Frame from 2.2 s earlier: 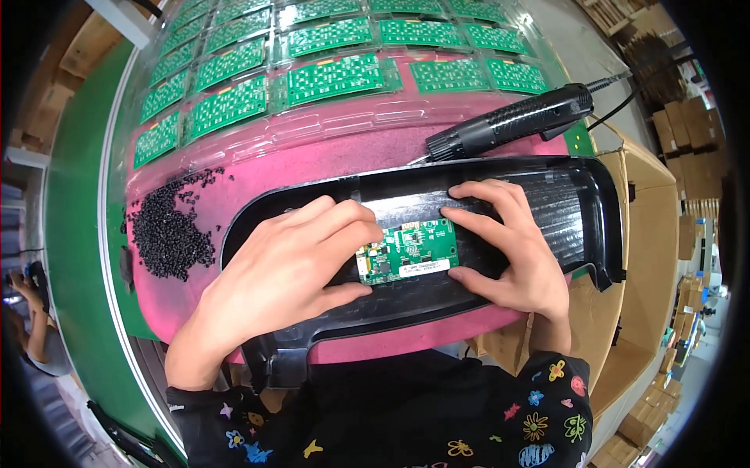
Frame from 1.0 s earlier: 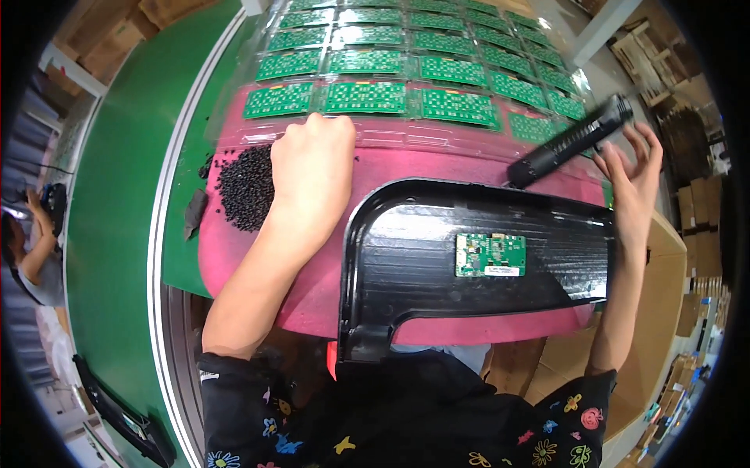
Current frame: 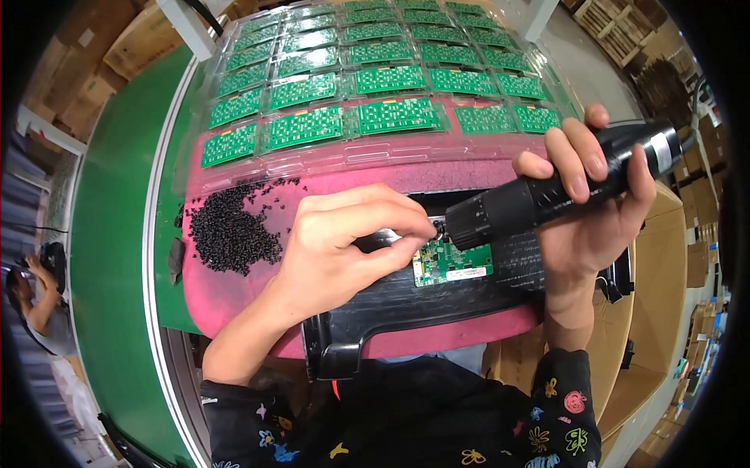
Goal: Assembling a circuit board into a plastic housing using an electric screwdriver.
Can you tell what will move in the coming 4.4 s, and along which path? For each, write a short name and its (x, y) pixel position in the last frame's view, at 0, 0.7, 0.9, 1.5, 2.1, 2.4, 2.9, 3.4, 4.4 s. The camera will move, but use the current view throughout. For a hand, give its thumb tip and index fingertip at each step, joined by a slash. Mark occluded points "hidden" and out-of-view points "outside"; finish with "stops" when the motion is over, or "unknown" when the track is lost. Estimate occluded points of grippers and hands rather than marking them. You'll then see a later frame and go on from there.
black electric screwdriver: (562, 187) (572, 228) (566, 230) (563, 215) (559, 215) (578, 235) (595, 208) (594, 208) (568, 255)
bunch of small black screws: (437, 230) (438, 245) (431, 247) (428, 231) (429, 232) hidden hidden hidden (438, 265)
left hand: (413, 240)/(424, 225) (421, 249)/(420, 202) (418, 251)/(418, 205) (413, 241)/(410, 219) (414, 248)/(421, 233) (409, 248)/(417, 240) (422, 281)/(423, 269) (417, 284)/(417, 274) (423, 254)/(426, 255)
right hand: (638, 146)/(599, 112) (667, 236)/(643, 185) (658, 245)/(634, 186) (648, 211)/(620, 170) (640, 200)/(609, 167) (673, 242)/(641, 188) (639, 210)/(587, 177) (612, 208)/(571, 174) (664, 264)/(640, 224)

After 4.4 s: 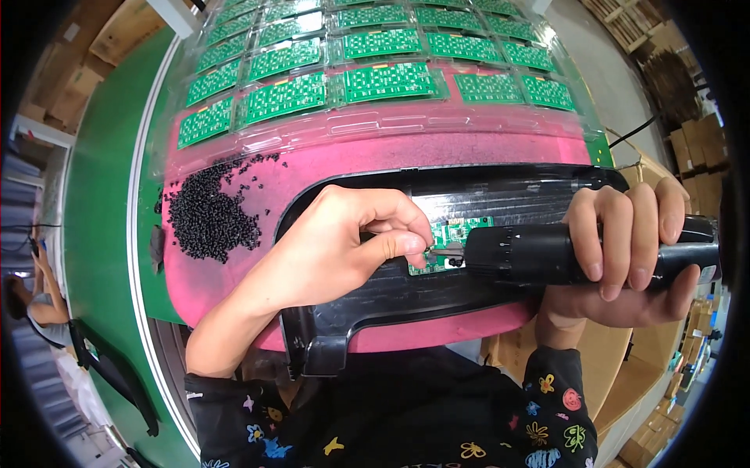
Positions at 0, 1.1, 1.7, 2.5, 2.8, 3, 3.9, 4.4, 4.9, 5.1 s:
black electric screwdriver: (586, 253) (571, 245) (553, 156) (583, 242) (564, 240) (565, 269) (601, 305) (605, 306) (631, 250) (626, 242)
left hand: (415, 240)/(418, 240) (398, 214)/(400, 202) (372, 231)/(383, 207) (420, 250)/(420, 236) (385, 188)/(374, 166) (389, 192)/(391, 168) (420, 256)/(436, 226) (422, 266)/(428, 233) (365, 231)/(322, 186) (329, 183)/(326, 161)
right hand: (691, 275)/(669, 223) (655, 302)/(617, 215) (465, 210)/(449, 155) (703, 265)/(653, 203) (639, 295)/(555, 212) (588, 364)/(540, 243) (676, 406)/(646, 279) unknown

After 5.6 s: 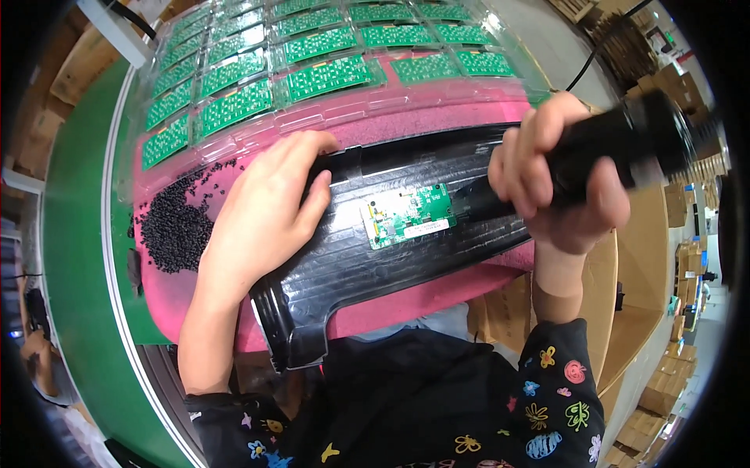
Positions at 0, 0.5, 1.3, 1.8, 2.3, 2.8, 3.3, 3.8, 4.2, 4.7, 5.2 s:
black plastic housing: (408, 220) (426, 229) (447, 218) (453, 223) (460, 223) (164, 74) (69, 334) (68, 308) (65, 372) stops
green circuit board: (409, 215) (423, 227) (415, 222) (420, 225) (430, 238) (156, 335) (74, 344) (79, 315) (67, 389) stops
black electric screwdriver: (580, 161) (505, 96) stops
black plastic housing: hidden hidden (690, 259) (690, 259) (690, 259) (690, 259) (583, 224) (566, 199) (608, 227) (563, 213) (404, 236)
left hand: (314, 177)/(323, 146) (337, 191)/(342, 166) (334, 189)/(334, 172) (344, 183)/(343, 162) (342, 199)/(322, 189) (132, 396)/(112, 369) (74, 355)/(76, 349) (84, 300)/(67, 306) (144, 189)/(112, 155) (358, 167)/(364, 134) (319, 198)/(316, 172)
right hand: (606, 143)/(534, 115) (648, 165)/(662, 93) unknown

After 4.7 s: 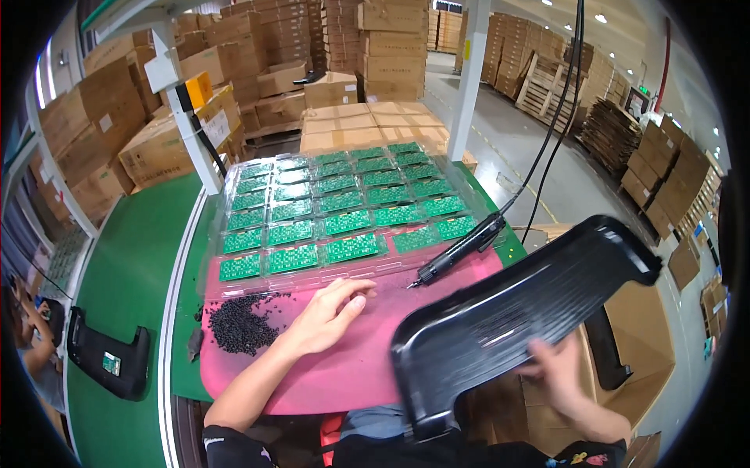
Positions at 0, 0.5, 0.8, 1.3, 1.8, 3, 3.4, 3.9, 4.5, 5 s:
black electric screwdriver: (461, 249) (461, 249) (461, 249) (461, 249) (461, 249) (461, 249) (464, 251) (444, 226) (423, 263) (448, 281)
black plastic housing: (516, 322) (393, 345) (396, 346) (388, 345) stops
green circuit board: (415, 240) (415, 240) (419, 235) (363, 236) (395, 314) (391, 348) (385, 346) stops
bunch of small black screws: hidden hidden hidden hidden hidden hidden hidden hidden (348, 308) (368, 316)
left hand: (366, 303)/(371, 284) (342, 322)/(341, 306) (348, 317)/(350, 304) (351, 309)/(335, 258) (365, 339)/(362, 294) (365, 370)/(361, 336) (276, 327)/(277, 306) (275, 320)/(279, 312) (338, 309)/(340, 298) (355, 324)/(357, 308)
right hand: (536, 337)/(544, 316) (423, 277)/(416, 256) (408, 224)/(384, 196) (367, 254)/(375, 191) (423, 332)/(422, 282) (422, 360)/(412, 324) (496, 237)/(499, 213) (447, 207)/(473, 179) (447, 228)/(431, 219) (488, 273)/(479, 247)

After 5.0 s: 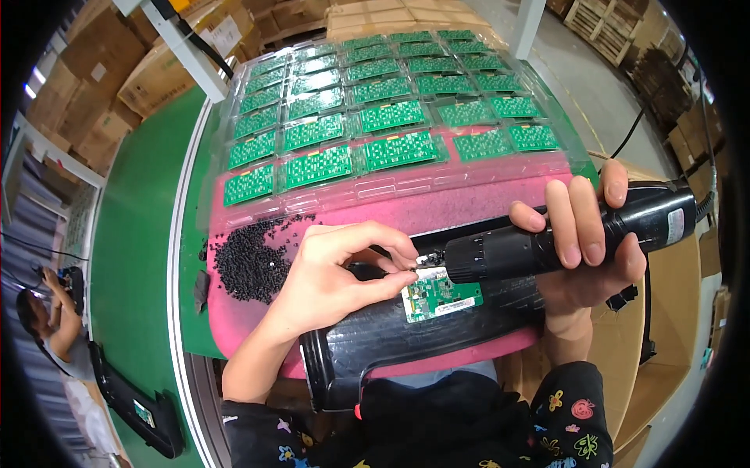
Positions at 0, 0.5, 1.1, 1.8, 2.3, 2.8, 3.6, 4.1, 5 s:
black electric screwdriver: (568, 236) (557, 243) (581, 227) (560, 222) (562, 236) (618, 340) (616, 293) (619, 297) (573, 273)
bunch of small black screws: (427, 261) (420, 270) hidden hidden hidden hidden (420, 279) hidden hidden
left hand: (407, 273)/(411, 249) (419, 279)/(425, 256) (395, 257)/(391, 251) (416, 317)/(416, 307) (416, 305)/(417, 297) (419, 282)/(420, 270) (414, 289)/(419, 275) (417, 292)/(418, 275) (386, 248)/(398, 234)
right hand: (633, 242)/(616, 192) (605, 276)/(589, 213) (614, 247)/(573, 197) (529, 249)/(529, 207) (482, 277)/(492, 228) (620, 358)/(582, 265) (610, 325)/(572, 253) (593, 330)/(562, 259) (573, 286)/(537, 223)

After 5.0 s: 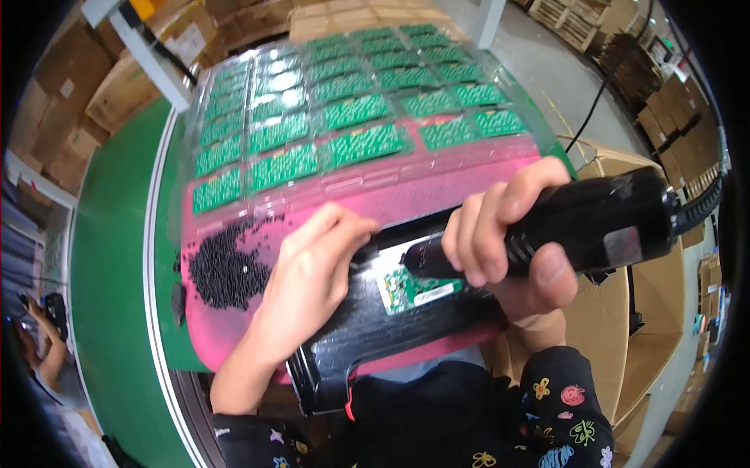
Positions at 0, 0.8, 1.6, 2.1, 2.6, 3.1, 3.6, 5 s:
black electric screwdriver: (545, 232) (436, 228) (546, 302) (557, 311) (560, 299) (546, 315) (563, 263) (519, 289)
bunch of small black screws: hidden hidden (408, 298) (408, 304) (414, 301) (420, 298) hidden (413, 284)
left hand: (357, 240)/(368, 226) (362, 252)/(347, 252) (399, 306)/(401, 289) (404, 315)/(400, 299) (408, 303)/(403, 291) (407, 303)/(408, 291) (395, 282)/(396, 267) (407, 301)/(396, 280)
right hand: (549, 251)/(505, 196) (397, 257)/(401, 218) (643, 329)/(592, 255) (621, 373)/(594, 285) (637, 328)/(604, 262) (617, 380)/(609, 294) (575, 283)/(549, 227) (650, 332)/(626, 243)

